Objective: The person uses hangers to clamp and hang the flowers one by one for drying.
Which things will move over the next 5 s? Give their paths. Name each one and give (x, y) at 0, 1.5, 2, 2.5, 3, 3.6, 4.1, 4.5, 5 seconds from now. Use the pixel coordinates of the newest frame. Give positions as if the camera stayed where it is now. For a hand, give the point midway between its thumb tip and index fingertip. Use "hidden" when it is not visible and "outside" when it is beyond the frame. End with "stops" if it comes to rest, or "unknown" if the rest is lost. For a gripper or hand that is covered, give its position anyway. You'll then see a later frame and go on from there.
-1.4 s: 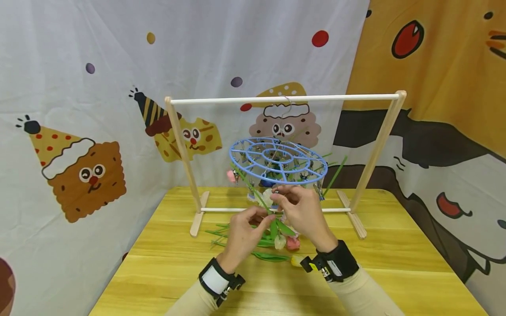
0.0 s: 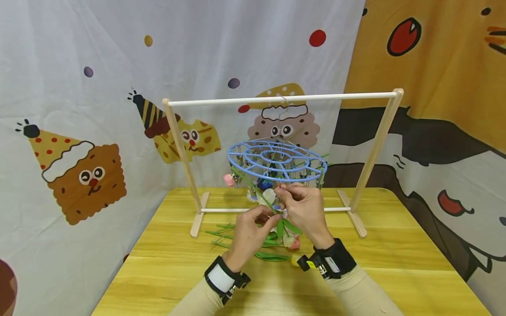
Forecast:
yellow tulip: (273, 258) (273, 258) (273, 258) (273, 258) (267, 257) (263, 256) (260, 247) (262, 243) (264, 233)
left hand: (283, 219) (282, 222) (256, 245) (248, 252) (245, 256) (248, 253) (258, 248) (261, 243) (252, 224)
right hand: (278, 192) (281, 193) (290, 201) (285, 227) (274, 244) (265, 251) (261, 253) (267, 251) (277, 239)

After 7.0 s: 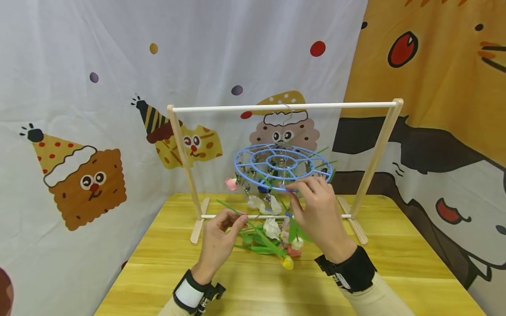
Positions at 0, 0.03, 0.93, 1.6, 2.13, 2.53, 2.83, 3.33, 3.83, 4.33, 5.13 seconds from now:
yellow tulip: (263, 237) (263, 237) (270, 239) (273, 238) (271, 237) (269, 237) (269, 235) (273, 231) (278, 227) (282, 223) (283, 217)
left hand: (249, 220) (249, 220) (257, 223) (260, 223) (258, 222) (259, 221) (259, 221) (261, 217) (265, 213) (270, 209) (277, 207)
right hand: (292, 193) (293, 193) (325, 191) (320, 191) (306, 195) (279, 206) (280, 201) (283, 196) (283, 196) (288, 200) (288, 198)

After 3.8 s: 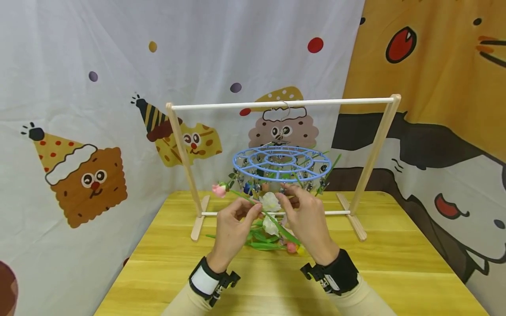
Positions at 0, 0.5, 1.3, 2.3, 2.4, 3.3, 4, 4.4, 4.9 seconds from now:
yellow tulip: (277, 223) (280, 220) (281, 214) (277, 217) stops
left hand: (263, 209) (269, 205) (275, 204) (270, 211) (268, 213) (246, 240) (244, 248) (248, 254) (255, 252)
right hand: (282, 193) (286, 196) (287, 195) (285, 198) (285, 199) (282, 226) (271, 249) (270, 252) (271, 254)

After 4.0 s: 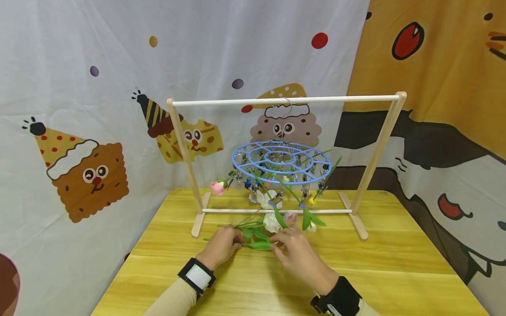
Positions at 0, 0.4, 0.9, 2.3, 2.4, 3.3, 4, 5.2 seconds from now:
pink tulip: (261, 246) (262, 249) (267, 249) (261, 228) (261, 228) (256, 226) (253, 226) (262, 232)
left hand: (245, 246) (249, 252) (256, 250) (236, 203) (244, 206) (252, 218) (249, 219) (255, 219)
right hand: (272, 247) (270, 250) (271, 252) (278, 243) (276, 242) (264, 215) (258, 194) (280, 189)

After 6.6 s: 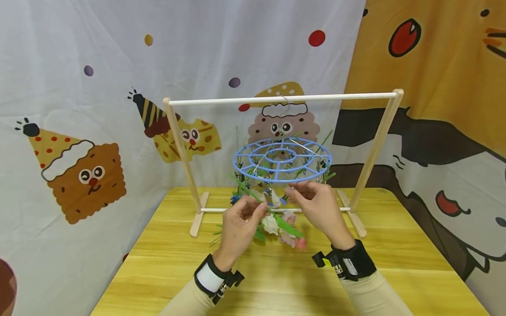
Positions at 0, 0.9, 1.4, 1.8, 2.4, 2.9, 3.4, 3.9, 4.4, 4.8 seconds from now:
pink tulip: (278, 220) (281, 214) (282, 213) (284, 213) (285, 212) (286, 212) (289, 208) (300, 202) stops
left hand: (269, 208) (277, 203) (278, 200) (281, 200) (281, 200) (279, 204) (257, 209) (233, 209) (227, 231) (226, 237)
right hand: (289, 191) (291, 192) (291, 191) (289, 193) (288, 195) (288, 194) (294, 193) (304, 189) (313, 190) (317, 204)

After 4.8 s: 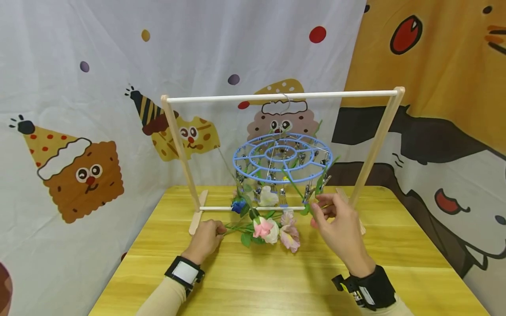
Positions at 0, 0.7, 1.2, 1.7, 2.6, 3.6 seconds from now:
white rose with leafy stem: (259, 231) (259, 240) (260, 243) (256, 246) (260, 248) (261, 246)
pale pink flower: (289, 233) (288, 239) (290, 236) (291, 256) stops
left hand: (226, 236) (235, 242) (249, 253) (255, 255) (257, 226) (266, 215)
right hand: (317, 203) (290, 244) (275, 246) (267, 246) (271, 214) (273, 202)

